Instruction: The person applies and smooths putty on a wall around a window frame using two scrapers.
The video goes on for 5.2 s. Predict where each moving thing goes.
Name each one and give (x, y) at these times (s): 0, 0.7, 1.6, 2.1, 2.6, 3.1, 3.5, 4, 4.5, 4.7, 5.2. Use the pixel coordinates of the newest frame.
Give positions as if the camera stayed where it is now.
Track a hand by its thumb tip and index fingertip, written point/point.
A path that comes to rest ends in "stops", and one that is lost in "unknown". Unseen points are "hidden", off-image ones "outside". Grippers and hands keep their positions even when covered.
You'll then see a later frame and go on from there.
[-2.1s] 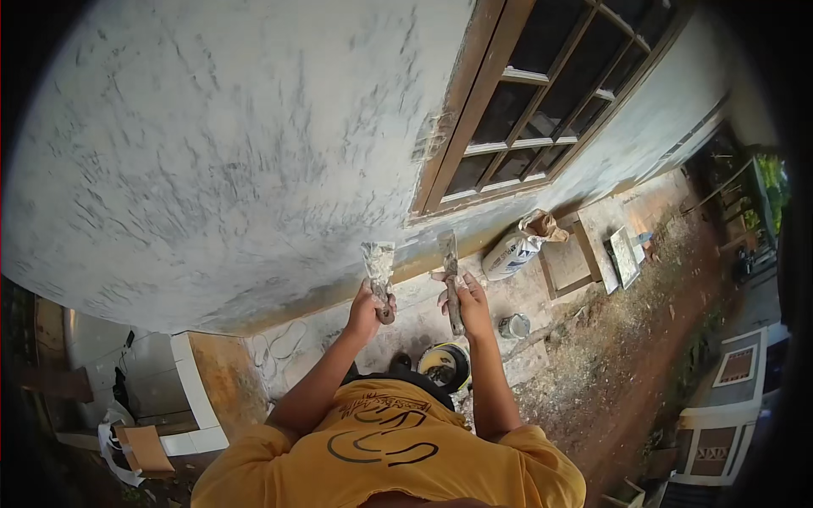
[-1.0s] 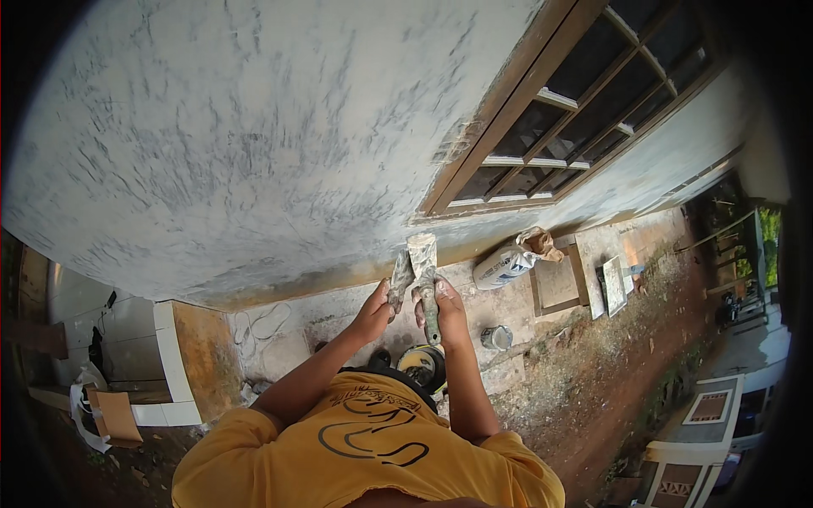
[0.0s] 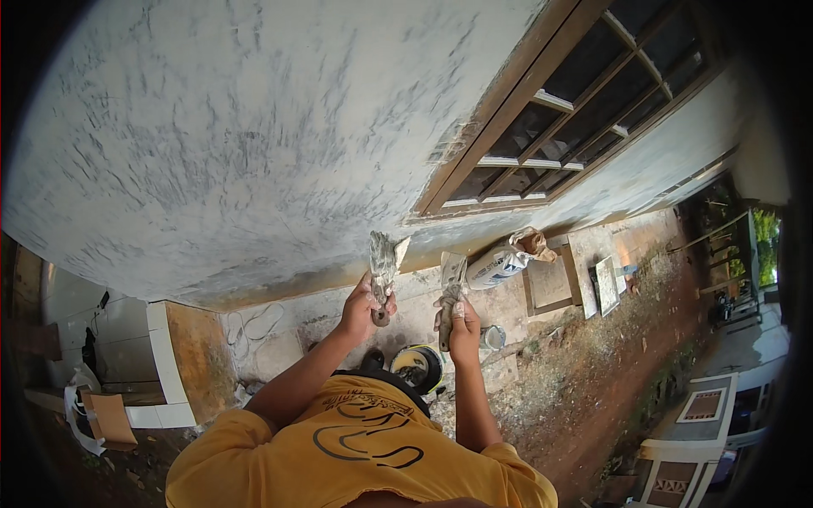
wide putty knife with brown handle: (381, 274) (390, 282) (385, 275) (395, 278) (394, 277) (374, 276) (353, 280) (347, 282) (354, 282) stops
narrow putty knife with gray-green handle: (448, 297) (427, 303) (446, 299) (421, 308) (431, 296) (436, 221) (419, 198) (417, 189) (415, 183) (389, 191) (400, 189)
left hand: (376, 304)/(389, 278) (383, 305)/(394, 275) (384, 305)/(392, 275) (392, 307)/(406, 279) (389, 304)/(399, 281) (368, 300)/(375, 281) (350, 303)/(354, 285) (344, 301)/(347, 287) (349, 302)/(354, 287) stops
right hand: (453, 308)/(441, 302) (440, 309)/(425, 303) (452, 305)/(439, 303) (433, 312)/(420, 306) (437, 305)/(426, 294) (445, 222)/(436, 208) (420, 193)/(415, 186) (416, 187)/(420, 182) (408, 180)/(421, 175) (385, 191)/(404, 181) (397, 190)/(414, 178)

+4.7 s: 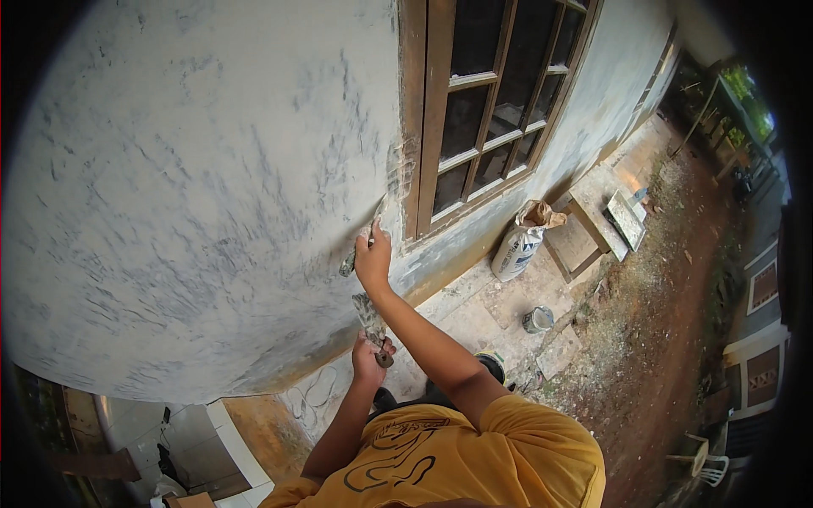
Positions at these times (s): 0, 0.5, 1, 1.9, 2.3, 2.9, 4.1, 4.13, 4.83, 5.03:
wide putty knife with brown handle: (372, 326) (374, 325) (377, 325) (382, 326) (383, 325) (385, 323) (398, 314) (399, 315) (407, 332) (400, 329)
narrow putty knife with gray-green handle: (368, 234) (377, 228) (379, 221) (369, 210) (370, 194) (377, 179) (435, 339) (436, 341) (444, 310) (456, 300)
left hand: (374, 345)/(376, 330) (377, 347)/(376, 331) (381, 345)/(381, 332) (385, 348)/(386, 332) (386, 346)/(386, 331) (388, 346)/(389, 328) (408, 339)/(409, 309) (408, 339)/(409, 310) (408, 348)/(412, 331) (398, 344)/(404, 331)
right hand: (364, 236)/(379, 219) (374, 230)/(386, 212) (376, 224)/(389, 203) (364, 208)/(383, 186) (363, 199)/(379, 179) (370, 182)/(389, 161) (452, 340)/(434, 337) (453, 342)/(434, 339) (464, 322)/(441, 312) (477, 315)/(457, 304)

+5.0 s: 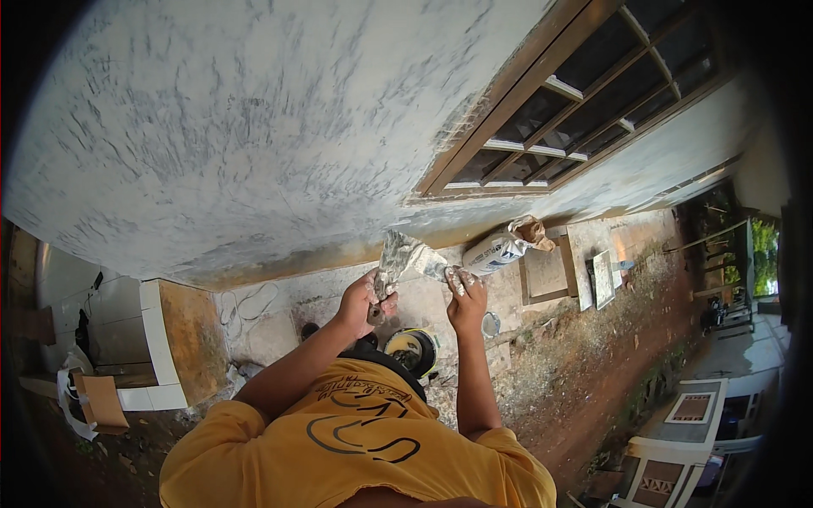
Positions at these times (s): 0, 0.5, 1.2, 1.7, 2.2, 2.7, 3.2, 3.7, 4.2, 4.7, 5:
wide putty knife with brown handle: (386, 274) (388, 256) (391, 259) (396, 272) (399, 269) (392, 261) (416, 274) (419, 273) (407, 258) (408, 256) (409, 252)
narrow putty knife with gray-green handle: (445, 271) (412, 313) (409, 303) (427, 285) (449, 264) (438, 305) (444, 300) (460, 263) (441, 289) (438, 271) (443, 264)
left hand: (379, 288)/(389, 278) (386, 288)/(395, 253) (387, 286)/(398, 253) (382, 285)/(398, 263) (388, 297)/(404, 275) (389, 292)/(400, 260) (414, 299)/(423, 265) (414, 303)/(425, 278) (402, 290)/(411, 259) (403, 284)/(416, 257) (402, 278)/(415, 253)
right hand: (457, 293)/(445, 274) (423, 326)/(411, 309) (419, 315)/(404, 298) (436, 298)/(422, 280) (465, 288)/(451, 268) (446, 318)/(439, 299) (453, 314)/(441, 294) (478, 286)/(465, 267) (452, 304)/(442, 287) (444, 288)/(437, 269) (448, 279)/(442, 260)

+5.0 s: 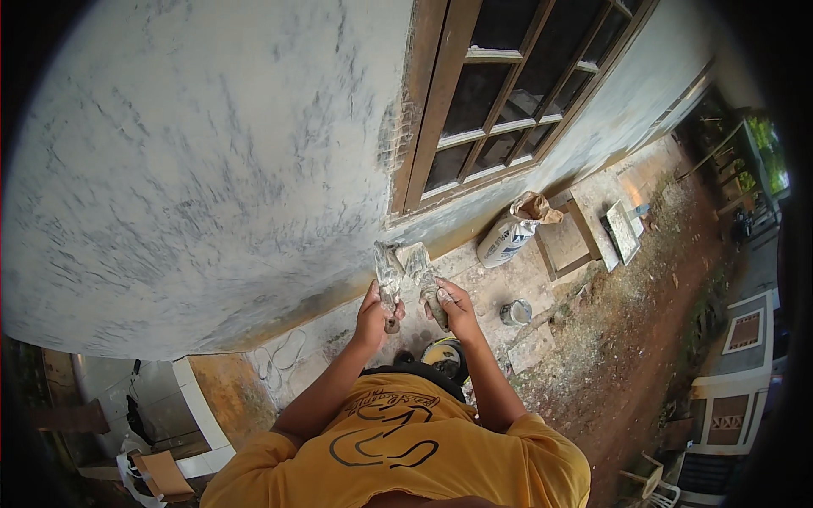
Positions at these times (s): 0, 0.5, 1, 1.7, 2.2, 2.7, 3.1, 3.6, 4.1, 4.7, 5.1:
wide putty knife with brown handle: (389, 283) (360, 289) (324, 309) (323, 315) (329, 313) (330, 312) (333, 313) (331, 315) (337, 315) (335, 313) (342, 312)
narrow putty knife with gray-green handle: (428, 284) (415, 246) (374, 214) (360, 209) (356, 216) (375, 216) (376, 214) (381, 200) (374, 192) (361, 199) (361, 187)
left hand: (389, 311)/(396, 282) (366, 314)/(366, 294) (333, 332)/(329, 313) (331, 337)/(327, 320) (334, 334)/(331, 318) (335, 333)/(332, 317) (338, 335)/(335, 319) (337, 336)/(334, 320) (343, 336)/(341, 317) stops
right hand: (438, 298)/(426, 281) (420, 255)/(415, 234) (367, 211)/(376, 196) (354, 207)/(369, 196) (354, 213)/(368, 200) (366, 211)/(378, 198) (368, 212)/(382, 197) (371, 202)/(385, 187) (367, 193)/(382, 179) (361, 193)/(379, 175) (358, 184)/(375, 169)

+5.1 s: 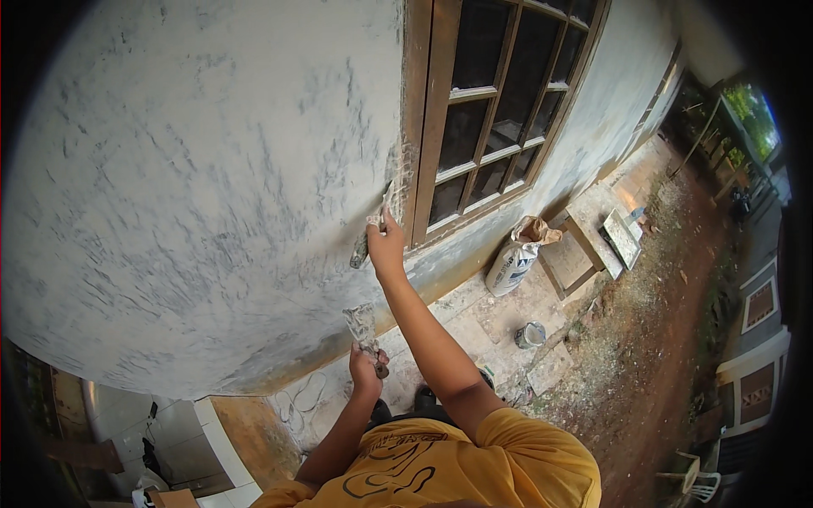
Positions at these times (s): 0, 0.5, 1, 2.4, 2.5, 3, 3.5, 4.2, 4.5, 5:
wide putty knife with brown handle: (366, 338) (370, 335) (370, 336) (366, 345) (365, 346) (362, 346) (361, 345) (365, 338) (396, 330) (403, 330)
narrow putty knife with gray-green handle: (375, 222) (381, 208) (396, 186) (377, 200) (356, 222) (368, 241) (365, 265) (429, 323) (427, 367) (426, 352)
left hand: (371, 359)/(367, 342) (375, 357)/(372, 338) (377, 357)/(374, 336) (375, 364)/(371, 348) (373, 365)/(368, 349) (368, 365)/(365, 346) (367, 364)/(365, 347) (371, 360)/(370, 342) (398, 353)/(397, 325) (407, 352)/(408, 324)
right hand: (372, 219)/(386, 206) (373, 206)/(387, 192) (386, 182)/(397, 171) (375, 198)/(391, 183) (356, 217)/(373, 198) (367, 238)/(378, 221) (362, 263)/(372, 247) (435, 325)/(424, 318) (435, 368)/(422, 365) (434, 354)/(420, 346)

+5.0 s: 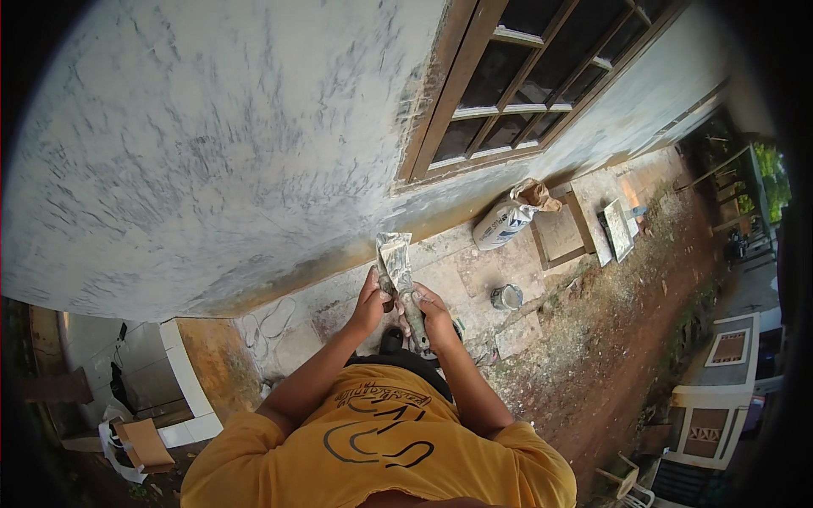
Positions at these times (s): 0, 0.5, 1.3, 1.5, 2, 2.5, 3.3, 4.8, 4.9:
wide putty knife with brown handle: (385, 269) (378, 269) (383, 261) (385, 261) (373, 252) (382, 254) (356, 269) (340, 284) (343, 285)
narrow putty knife with gray-green handle: (406, 297) (417, 254) (418, 277) (426, 257) (455, 259) (406, 282) (402, 186) (375, 178) (363, 185)
left hand: (385, 294)/(391, 263) (371, 289)/(379, 273) (381, 288)/(388, 256) (384, 288)/(392, 261) (373, 278)/(379, 254) (385, 283)/(388, 249) (359, 294)/(359, 274) (343, 301)/(344, 286) (345, 304)/(346, 288)
right hand: (415, 301)/(402, 290) (436, 274)/(420, 258) (426, 287)/(413, 271) (434, 273)/(425, 252) (457, 272)/(450, 254) (413, 292)/(402, 274) (399, 190)/(409, 169) (368, 175)/(389, 162) (361, 183)/(381, 167)

